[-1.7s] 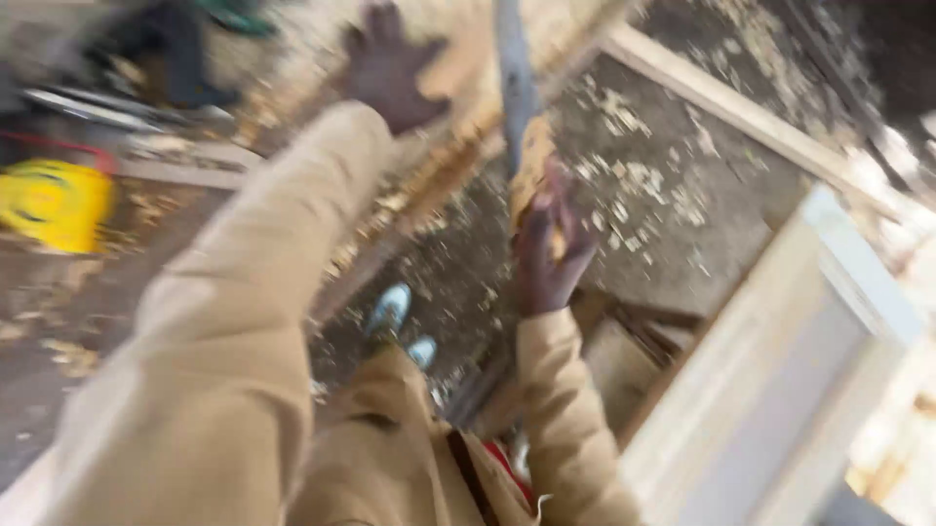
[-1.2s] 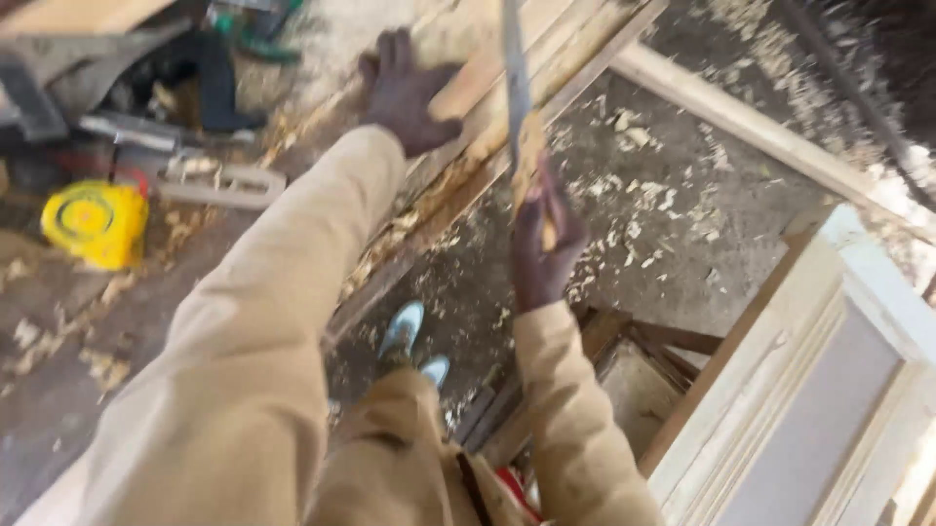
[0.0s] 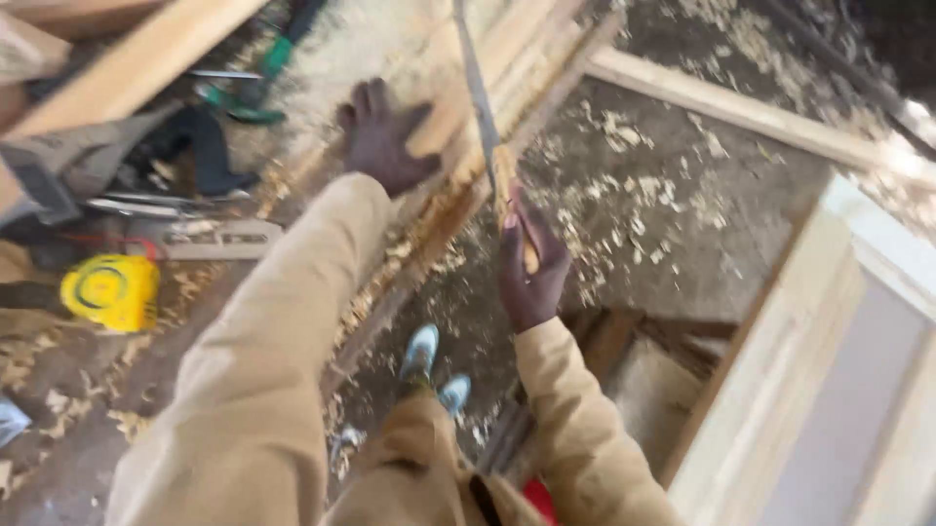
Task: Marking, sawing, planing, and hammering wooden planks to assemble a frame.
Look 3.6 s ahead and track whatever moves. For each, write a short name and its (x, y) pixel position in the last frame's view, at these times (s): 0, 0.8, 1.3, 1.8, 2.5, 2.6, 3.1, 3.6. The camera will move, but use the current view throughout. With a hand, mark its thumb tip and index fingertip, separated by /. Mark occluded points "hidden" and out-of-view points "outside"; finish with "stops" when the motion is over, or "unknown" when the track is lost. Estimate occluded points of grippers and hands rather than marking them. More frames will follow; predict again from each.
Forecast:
hand saw with wooden handle: (488, 131) (516, 270) (510, 256) (506, 218) (511, 277) (498, 211) (519, 270) (509, 273)
long narrow wooden plank: (453, 105) (442, 108) (439, 118) (437, 131) (434, 112) (447, 118) (438, 112) (433, 104)
right hand: (511, 233)/(515, 193) (559, 415)/(562, 381) (547, 395)/(550, 362) (536, 326)/(541, 293) (555, 414)/(557, 385) (539, 334)/(542, 308) (556, 399)/(562, 371) (554, 416)/(561, 385)

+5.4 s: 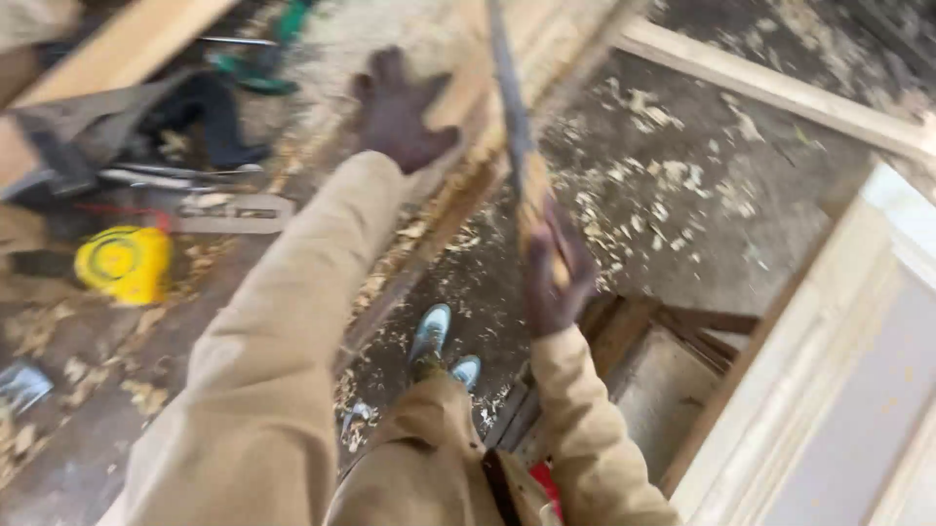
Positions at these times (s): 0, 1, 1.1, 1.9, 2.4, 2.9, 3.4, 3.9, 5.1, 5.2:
hand saw with wooden handle: (519, 139) (551, 258) (512, 153) (531, 149) (530, 114) (515, 145) (493, 131) (520, 195) (488, 139) (507, 121)
long narrow wooden plank: (467, 91) (466, 94) (454, 100) (471, 96) (472, 102) (469, 117) (452, 97) (465, 116) (443, 102) (476, 123)
right hand: (556, 254)/(550, 219) (591, 383)/(576, 392) (546, 279)/(559, 249) (552, 268)/(557, 233) (552, 218)/(555, 181) (542, 221)/(547, 189) (541, 261)/(546, 233) (557, 326)/(566, 302) (524, 281)/(537, 245) (520, 208)/(526, 177)

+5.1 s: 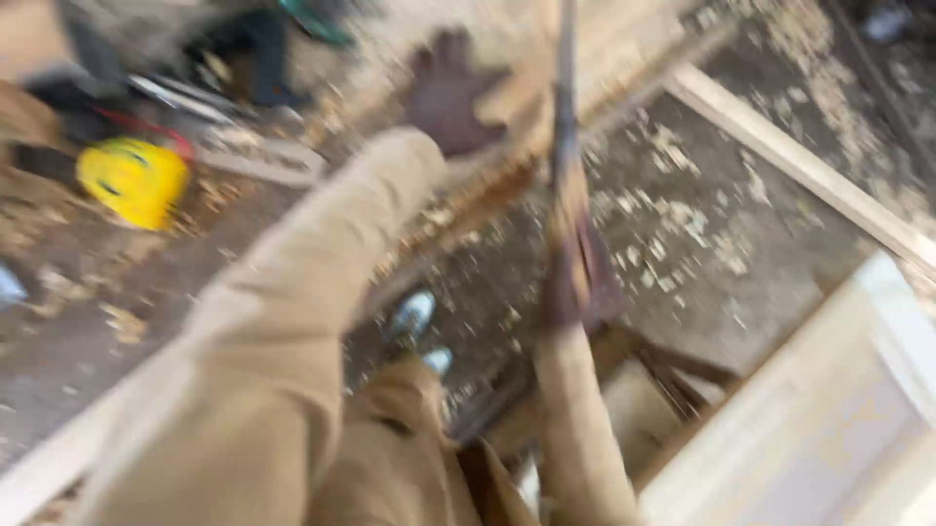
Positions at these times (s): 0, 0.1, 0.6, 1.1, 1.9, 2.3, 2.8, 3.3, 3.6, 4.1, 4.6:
hand saw with wooden handle: (565, 139) (594, 127) (589, 108) (591, 226) (604, 145) (606, 184) (584, 270) (586, 301) (602, 164) (612, 198) (598, 156)
long narrow wooden plank: (519, 88) (546, 119) (536, 75) (536, 118) (534, 85) (549, 108) (532, 104) (531, 97) (541, 86) (540, 114) (556, 86)
left hand: (511, 140)/(520, 79) (510, 142)/(520, 85) (513, 137)/(523, 77) (517, 142)/(526, 86) (522, 135)/(528, 76) (526, 147)/(538, 88) (515, 136)/(523, 77) (520, 139)/(524, 84) (524, 131)/(516, 86) (524, 128)/(528, 77) (534, 135)/(539, 74)
right hand: (559, 291)/(585, 259) (582, 218)/(594, 188) (590, 254)/(603, 226) (601, 363)/(616, 346) (601, 268)/(612, 232) (618, 306)/(613, 255) (603, 391)/(608, 376) (589, 440)/(599, 411) (594, 285)/(611, 252) (606, 284)/(618, 244) (601, 299)/(613, 271)

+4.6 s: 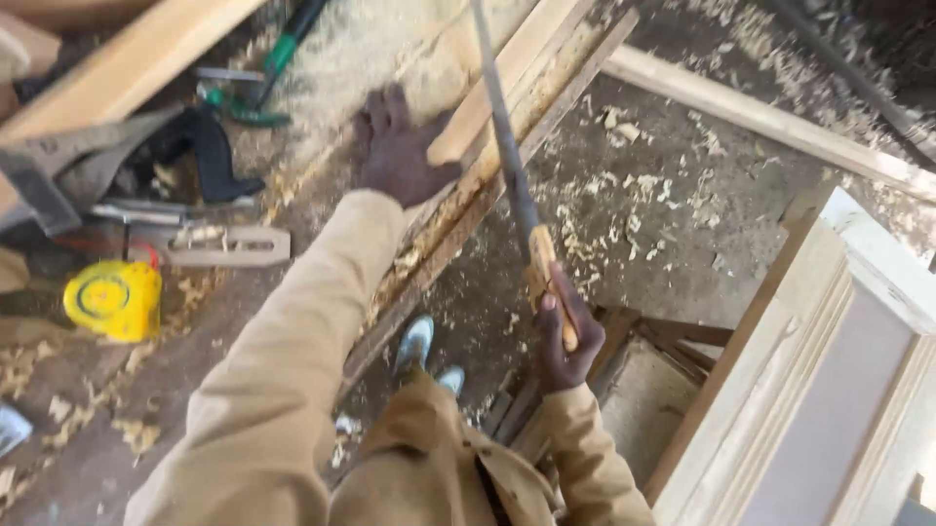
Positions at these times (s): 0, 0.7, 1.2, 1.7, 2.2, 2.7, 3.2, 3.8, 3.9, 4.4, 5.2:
hand saw with wooden handle: (518, 183) (642, 114) (687, 51) (663, 20) (649, 2) (658, 23) (659, 120) (664, 91) outside (660, 98) outside
long narrow wooden plank: (468, 123) (580, 49) (592, 13) (589, 13) outside (590, 1) (577, 13) (582, 1) (586, 2) (578, 10) (596, 6)
left hand: (460, 171)/(451, 115) (561, 84)/(551, 56) (583, 43)/(571, 23) (577, 40)/(568, 8) (564, 46)/(553, 8) (574, 35)/(561, 10) (566, 49)/(553, 18) (571, 44)/(556, 22) (573, 46)/(557, 23) (569, 43)/(554, 21) (586, 39)/(569, 13)
right hand: (553, 309)/(558, 280) (654, 204)/(655, 180) (704, 138)/(698, 112) (677, 71)/(679, 45) (670, 87)/(672, 62) (677, 109)/(668, 108) (699, 210)/(691, 188) (699, 188)/(696, 164) (670, 87)/(669, 65) (701, 186)/(700, 163) (680, 18)/outside

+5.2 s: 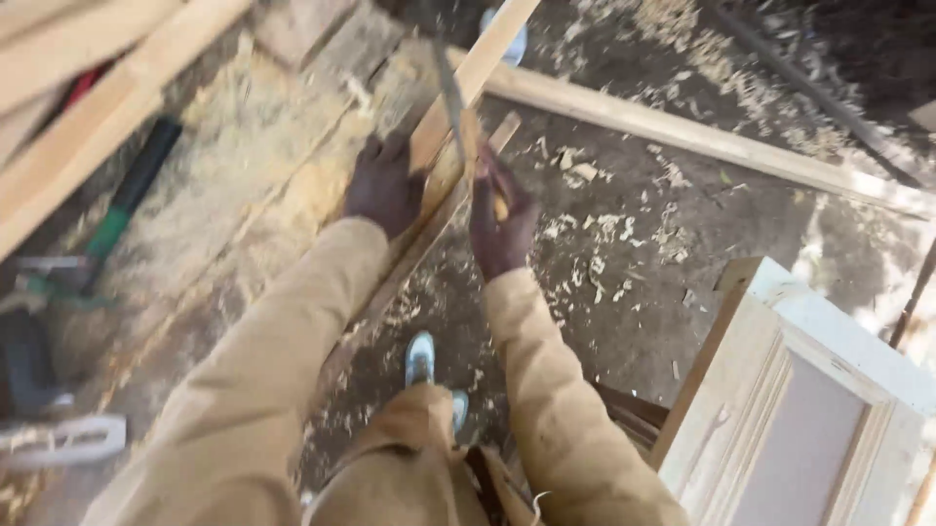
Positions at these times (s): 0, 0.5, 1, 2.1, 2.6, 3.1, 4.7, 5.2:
hand saw with wooden handle: (458, 117) (465, 168) (483, 253) (479, 213) (444, 48) (421, 58) outside outside
long narrow wooden plank: (430, 134) (416, 122) (417, 126) (427, 120) (426, 118) outside (286, 133) (235, 243)
metal hand plane with black handle: (22, 365) (22, 365) (22, 365) (22, 365) (22, 365) (22, 365) outside (99, 340)
left hand: (422, 170)/(406, 140) (418, 169)/(402, 140) (413, 167)/(398, 140) (423, 164)/(405, 142) (421, 164)/(407, 135) (415, 168)/(392, 124) unknown
right hand: (478, 179)/(477, 153) (494, 289)/(500, 262) (515, 368)/(515, 339) (501, 314)/(505, 283) (473, 101)/(470, 75) (453, 166)/(458, 137) outside outside

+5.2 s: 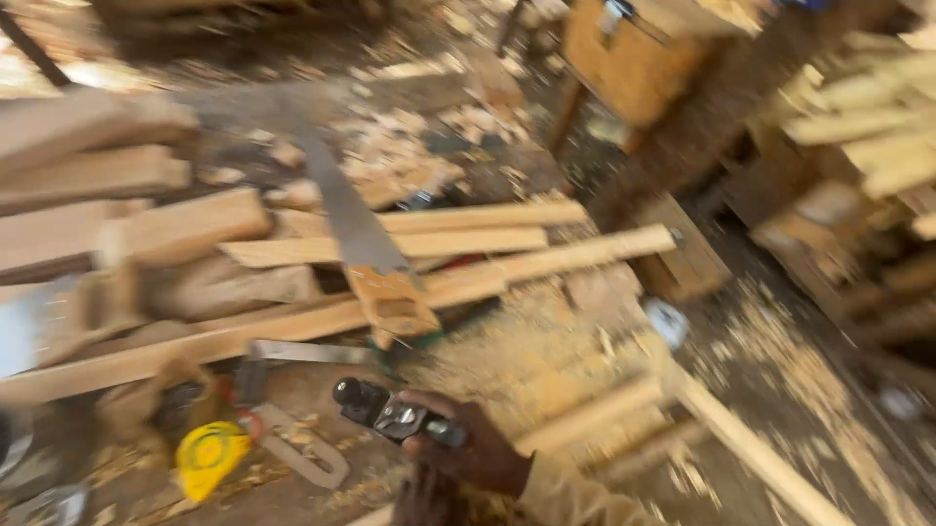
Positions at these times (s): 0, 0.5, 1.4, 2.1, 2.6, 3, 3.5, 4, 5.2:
long narrow wooden plank: (563, 431) (634, 401) (724, 353) (684, 376) (689, 381) (690, 385) (688, 380) (691, 387) (689, 380)
metal hand plane with black handle: (398, 415) (737, 522) (736, 452) (744, 428) (733, 393) (727, 387) (721, 374) (734, 398) (733, 403)
left hand: (461, 498)/(449, 456) (522, 480)/(518, 456) (673, 420)/(667, 394) (649, 408)/(661, 380) (660, 398)/(661, 368) (660, 399)/(661, 369) (666, 395)/(663, 371) (659, 399)/(662, 369) (654, 392)/(660, 368)
right hand: (411, 446)/(404, 399) outside/(778, 525) (827, 448)/(793, 448) (807, 416)/(775, 422) (777, 377)/(763, 397) (762, 367)/(746, 380) (758, 362)/(753, 387) (772, 376)/(763, 403) (789, 394)/(778, 422)

